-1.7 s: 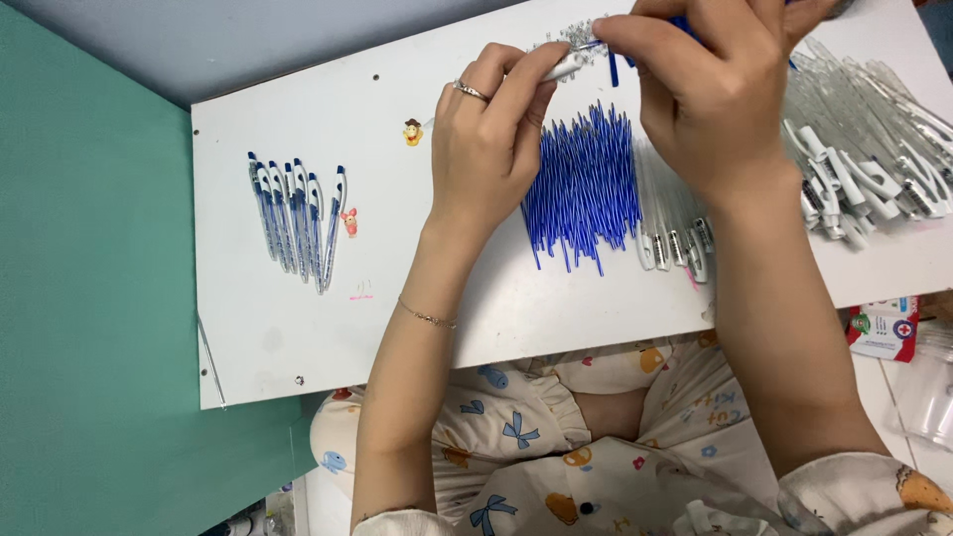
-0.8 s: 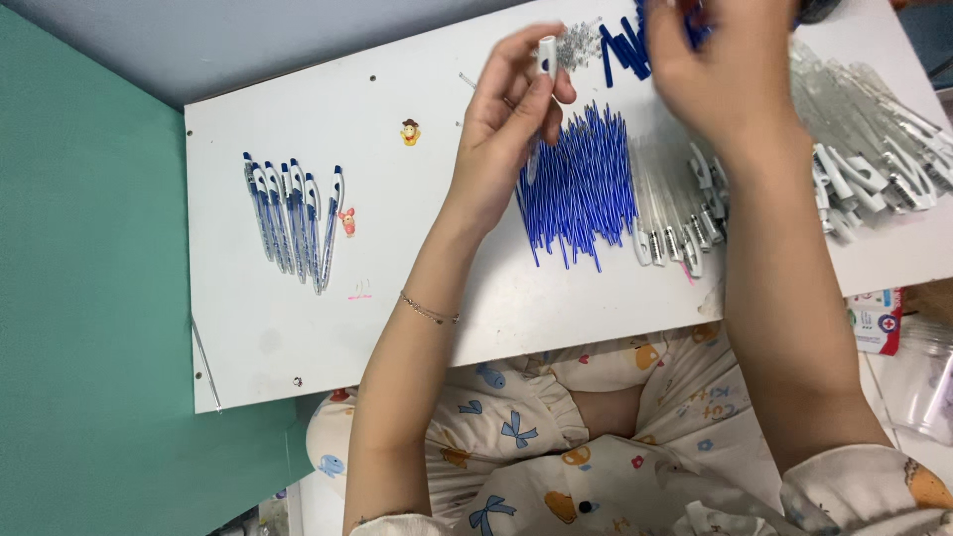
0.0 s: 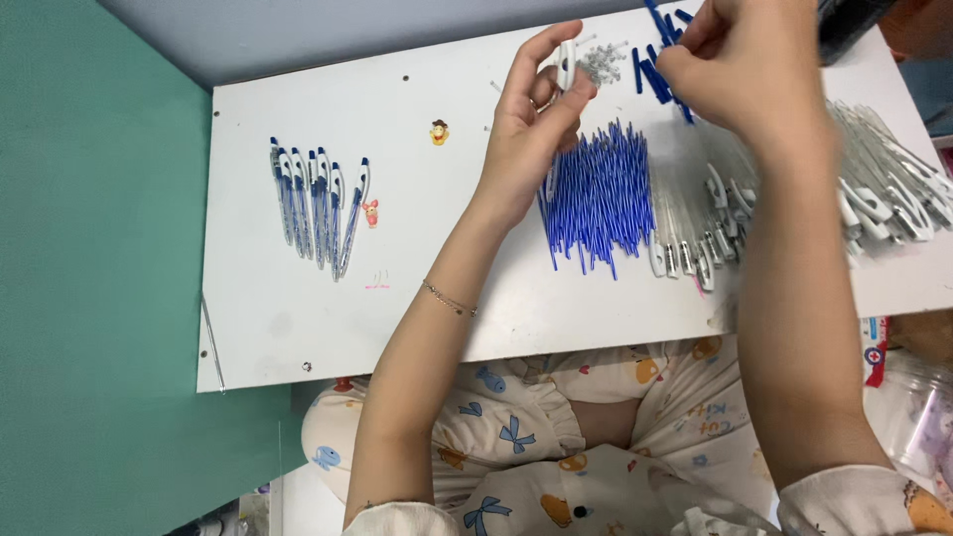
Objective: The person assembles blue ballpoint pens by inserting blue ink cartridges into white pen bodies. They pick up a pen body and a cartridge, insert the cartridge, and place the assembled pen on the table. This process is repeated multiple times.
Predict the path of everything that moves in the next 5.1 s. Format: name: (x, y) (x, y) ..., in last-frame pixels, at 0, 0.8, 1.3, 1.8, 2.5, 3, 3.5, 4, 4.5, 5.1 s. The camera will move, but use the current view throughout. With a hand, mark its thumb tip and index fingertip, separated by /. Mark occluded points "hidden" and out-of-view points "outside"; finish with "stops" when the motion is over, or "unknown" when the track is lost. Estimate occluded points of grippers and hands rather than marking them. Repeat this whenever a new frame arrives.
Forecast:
clear pen body with white clip: (561, 104) (636, 96) (639, 95) (613, 95) (597, 98) (600, 99) (599, 101) (597, 103) (605, 106) (611, 115)
dark blue pen plunger: (666, 33) (676, 35) (692, 49) (676, 72) (670, 58) (684, 61) (691, 65) (685, 67) (697, 72) (684, 72)
left hand: (586, 75)/(580, 29) (597, 94)/(617, 62) (604, 100)/(635, 78) (597, 96)/(632, 75) (600, 92)/(630, 66) (607, 89)/(642, 64) (611, 93)/(648, 69) (610, 94)/(643, 67) (618, 94)/(656, 76) (630, 101)/(660, 75)
right hand: (682, 56)/(692, 62) (712, 30)/(712, 16) (728, 32)/(703, 30) (692, 55)/(662, 52) (686, 46)/(656, 55) (696, 52)/(673, 53) (701, 54)/(672, 67) (687, 57)/(667, 65) (705, 48)/(680, 72) (683, 76)/(697, 57)

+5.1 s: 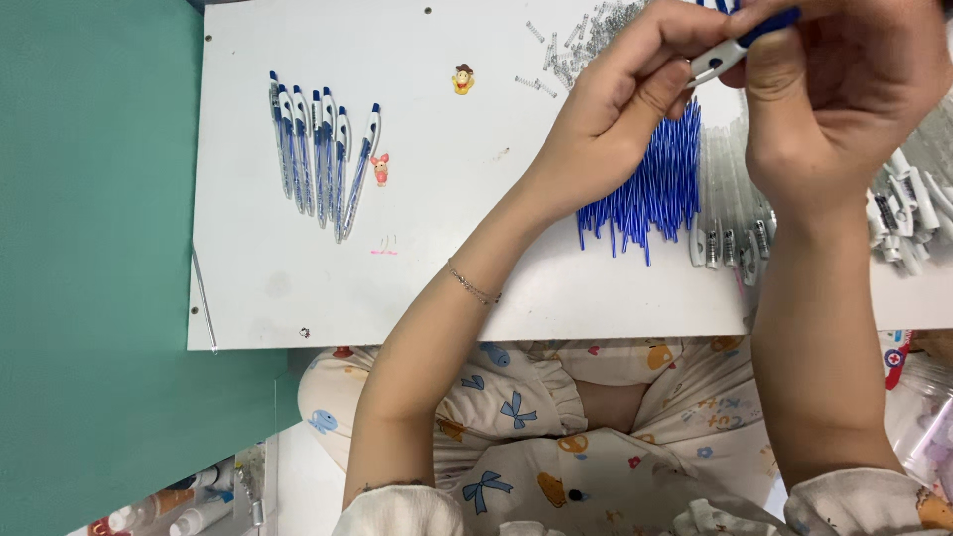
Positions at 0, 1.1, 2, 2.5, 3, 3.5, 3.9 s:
clear pen body with white clip: (691, 77) (665, 83) (303, 152) (325, 178) stops
blue ink cartridge: hidden hidden hidden (633, 120) (623, 97) (608, 79) (606, 74)
small metal spring: hidden hidden hidden hidden (556, 46) (577, 9) (577, 13)
left hand: (690, 59)/(733, 29) (678, 48)/(696, 10) (351, 150)/(303, 86) (486, 74)/(502, 74) (546, 44)/(557, 51) (576, 12)/(586, 6) (572, 8)/(580, 5)
right hand: (768, 30)/(787, 7) (706, 13)/outside (605, 170)/(649, 188) (629, 129)/(643, 153) (629, 108)/(629, 108) (615, 102)/(622, 103) (614, 100)/(623, 104)

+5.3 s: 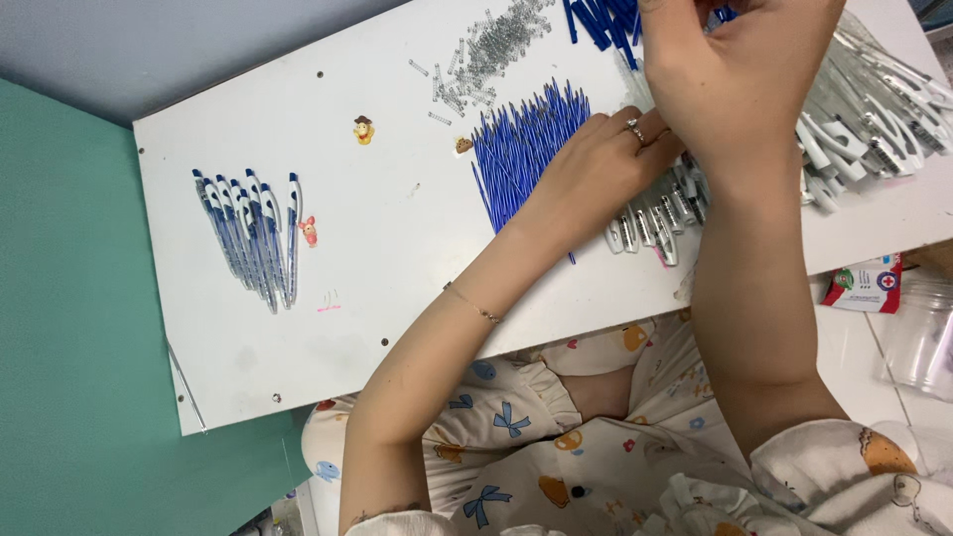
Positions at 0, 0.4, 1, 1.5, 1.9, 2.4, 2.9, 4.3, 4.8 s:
blue ink cartridge: hidden hidden (536, 5) (531, 10) (527, 14) (496, 49) (468, 80) hidden hidden
clear pen body with white clip: hidden (660, 172) (383, 63) (393, 69) (404, 71) (484, 92) (469, 94) (471, 104) (500, 118)
dark blue pen plunger: hidden hidden hidden hidden hidden hidden hidden (490, 31) (572, 15)
left hand: (636, 150)/(672, 138) (643, 153)/(671, 149) (414, 52)/(431, 15) (419, 61)/(450, 19) (434, 69)/(465, 25) (483, 62)/(508, 36) (448, 37)/outside (510, 86)/(514, 42) (505, 98)/(542, 30)

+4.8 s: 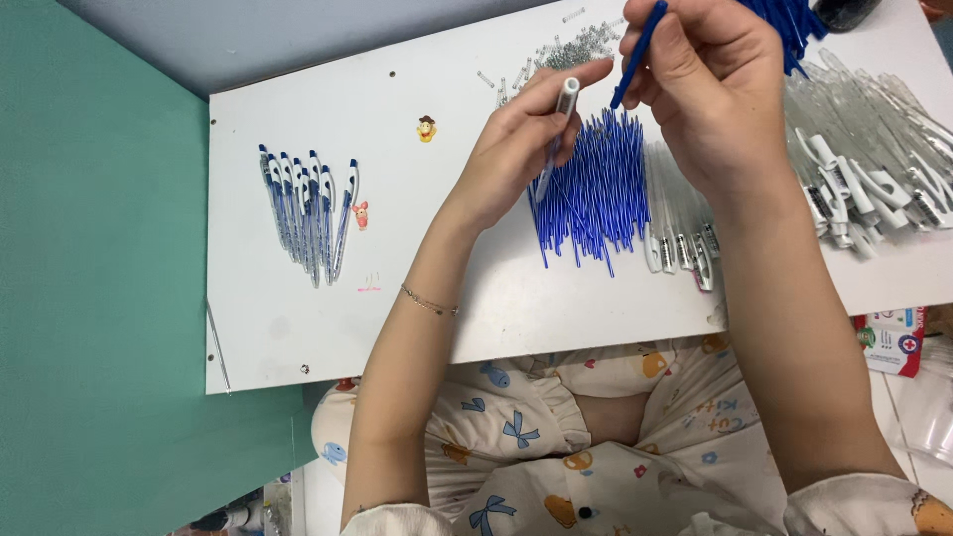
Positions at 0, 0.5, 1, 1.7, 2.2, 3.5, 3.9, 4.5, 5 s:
clear pen body with white clip: (555, 137) (567, 129) (566, 125) (594, 130) (616, 146) (632, 159) (625, 156) stops
dark blue pen plunger: (639, 54) (656, 43) (666, 36) (681, 53) (643, 75) (629, 78) (623, 80) (598, 75) (603, 57)
left hand: (564, 119)/(606, 64) (583, 124)/(582, 84) (592, 126)/(589, 75) (618, 134)/(607, 103) (638, 153)/(628, 116) (651, 160)/(634, 115) (646, 154)/(624, 126) (635, 139)/(613, 76) (633, 147)/(613, 84)
right hand: (661, 27)/(630, 16) (694, 8)/(666, 14) (712, 1)/(688, 12) (719, 28)/(695, 21) (667, 54)/(652, 42) (636, 54)/(629, 49) (624, 60)/(619, 52) (601, 77)/(597, 58) (602, 79)/(607, 57)

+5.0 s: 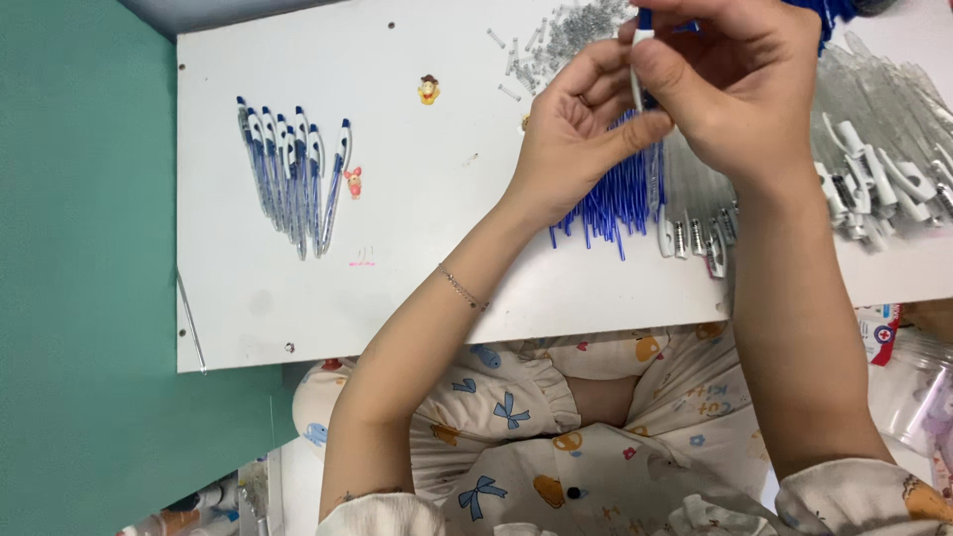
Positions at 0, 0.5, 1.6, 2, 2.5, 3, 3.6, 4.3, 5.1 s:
clear pen body with white clip: (651, 125) (668, 128) (667, 129) (672, 133) (666, 133) (657, 130) (461, 91) (260, 230) (260, 230)
dark blue pen plunger: (645, 18) (669, 25) (676, 31) (679, 34) (667, 34) hidden hidden (252, 170) (252, 170)
left hand: (666, 122)/(650, 50) (682, 144)/(676, 60) (681, 145)/(676, 68) (687, 150)/(692, 78) (681, 148)/(683, 76) (675, 143)/(678, 61) (522, 99)/(491, 33) (467, 86)/(467, 38) (602, 12)/(599, 9)
right hand: (641, 43)/(650, 18) (685, 18)/(682, 28) (666, 30)/(671, 37) (698, 23)/(689, 37) (683, 17)/(672, 36) (669, 41)/(661, 33) (669, 17)/outside outside outside

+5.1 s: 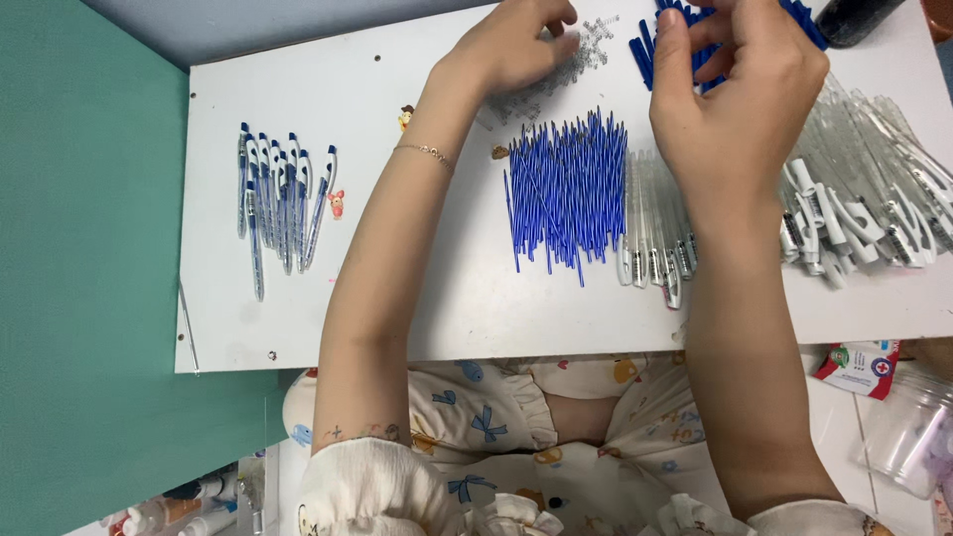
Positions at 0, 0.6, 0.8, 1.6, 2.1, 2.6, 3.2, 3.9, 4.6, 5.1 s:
tangle of small metal springs: hidden (558, 47) (549, 32) (424, 221) (438, 221) stops
small metal spring: hidden hidden hidden hidden hidden hidden hidden (458, 215) (435, 175) (415, 170)
blue ink cartridge: hidden hidden hidden hidden hidden hidden hidden hidden (557, 197) (478, 209)
left hand: (573, 41)/(573, 38) (556, 65)/(560, 51) (553, 47)/(548, 35) (443, 223)/(450, 208) (448, 215)/(458, 211) (436, 206)/(449, 193) (459, 235)/(456, 232) (455, 213)/(454, 218) (427, 181)/(443, 166) (405, 172)/(412, 163)
right hand: (675, 13)/(686, 2) (667, 20)/(681, 24) (664, 20)/(687, 44) (463, 211)/(470, 215) (467, 224)/(476, 211) (486, 210)/(477, 209) (563, 171)/(547, 167) (559, 182)/(566, 182) (565, 193)/(580, 205) (500, 220)/(506, 221)

